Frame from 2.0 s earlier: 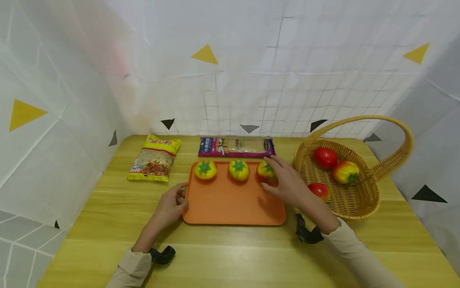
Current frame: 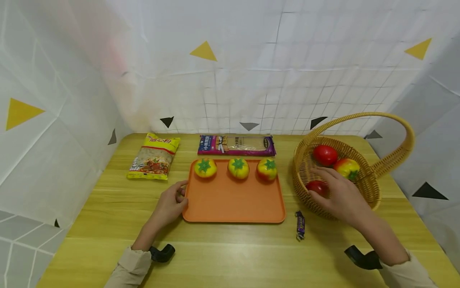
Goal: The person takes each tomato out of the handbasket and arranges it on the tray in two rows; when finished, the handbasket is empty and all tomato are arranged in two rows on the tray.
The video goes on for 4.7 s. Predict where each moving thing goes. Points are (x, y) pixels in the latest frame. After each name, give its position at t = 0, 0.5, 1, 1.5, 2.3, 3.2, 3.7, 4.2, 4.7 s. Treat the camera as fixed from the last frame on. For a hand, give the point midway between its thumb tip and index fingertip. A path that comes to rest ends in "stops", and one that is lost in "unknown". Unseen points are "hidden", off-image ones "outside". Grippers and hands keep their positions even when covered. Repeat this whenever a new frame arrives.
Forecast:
yellow and red tomato: (317, 190) (317, 190) (319, 185) (321, 178) (325, 176) (310, 179) (297, 186) (281, 192) (265, 192)
right hand: (315, 182) (320, 183) (319, 182) (325, 179) (327, 175) (312, 180) (298, 188) (281, 193) (265, 194)

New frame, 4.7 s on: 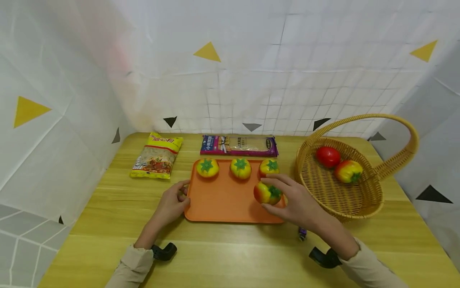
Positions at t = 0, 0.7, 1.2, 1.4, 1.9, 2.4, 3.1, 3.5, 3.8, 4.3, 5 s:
yellow and red tomato: (267, 193) (249, 193) (237, 195) (233, 195) (223, 195) (215, 197) (207, 198) stops
right hand: (267, 195) (249, 195) (236, 197) (232, 197) (221, 197) (214, 199) (206, 199) (207, 198) (212, 199) (230, 202) (259, 200)

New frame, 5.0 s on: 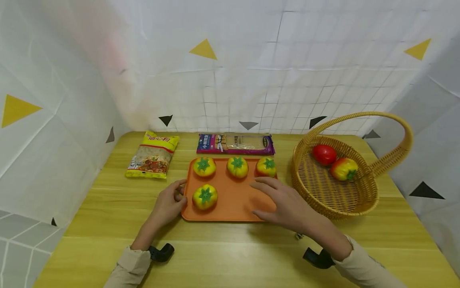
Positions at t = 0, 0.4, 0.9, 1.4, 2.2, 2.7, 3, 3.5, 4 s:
right hand: (257, 199) (269, 195) (287, 190) (303, 182) (325, 172) (335, 171) (339, 169) (344, 169) (344, 168)

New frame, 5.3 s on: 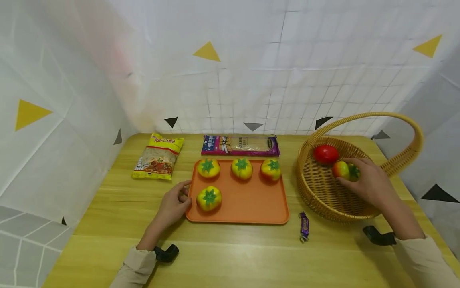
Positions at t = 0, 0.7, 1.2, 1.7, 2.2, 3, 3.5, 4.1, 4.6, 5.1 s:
yellow and red tomato: (346, 170) (342, 174) (338, 176) (327, 179) (314, 183) (290, 189) (277, 191) (265, 192) (256, 193) (249, 194)
right hand: (346, 170) (343, 173) (339, 177) (329, 181) (315, 186) (289, 191) (277, 193) (264, 195) (257, 196) (248, 197)

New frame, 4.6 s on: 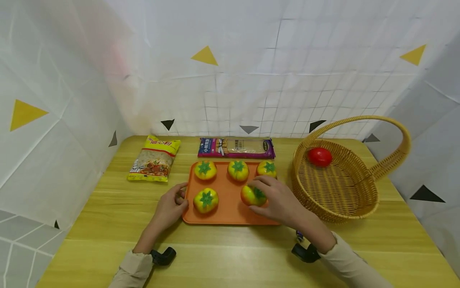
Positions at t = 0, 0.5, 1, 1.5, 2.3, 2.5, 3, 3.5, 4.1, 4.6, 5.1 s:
yellow and red tomato: (253, 194) (245, 196) (241, 197) (238, 193) stops
right hand: (253, 197) (245, 198) (241, 200) (243, 199) (273, 196) (282, 193) (301, 184) (315, 172) (323, 160) (324, 153) (322, 151)

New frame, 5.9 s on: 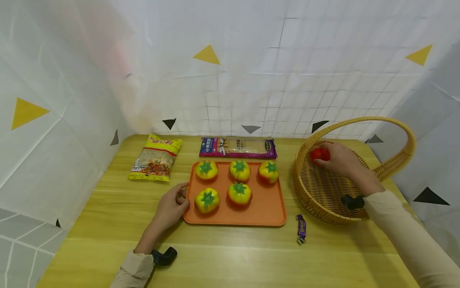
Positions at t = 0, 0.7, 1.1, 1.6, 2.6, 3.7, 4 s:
red tomato: (320, 155) (321, 156) (326, 157) (329, 162) (317, 177) (277, 194) (272, 197)
right hand: (321, 154) (321, 157) (326, 157) (330, 161) (318, 178) (278, 196) (274, 198)

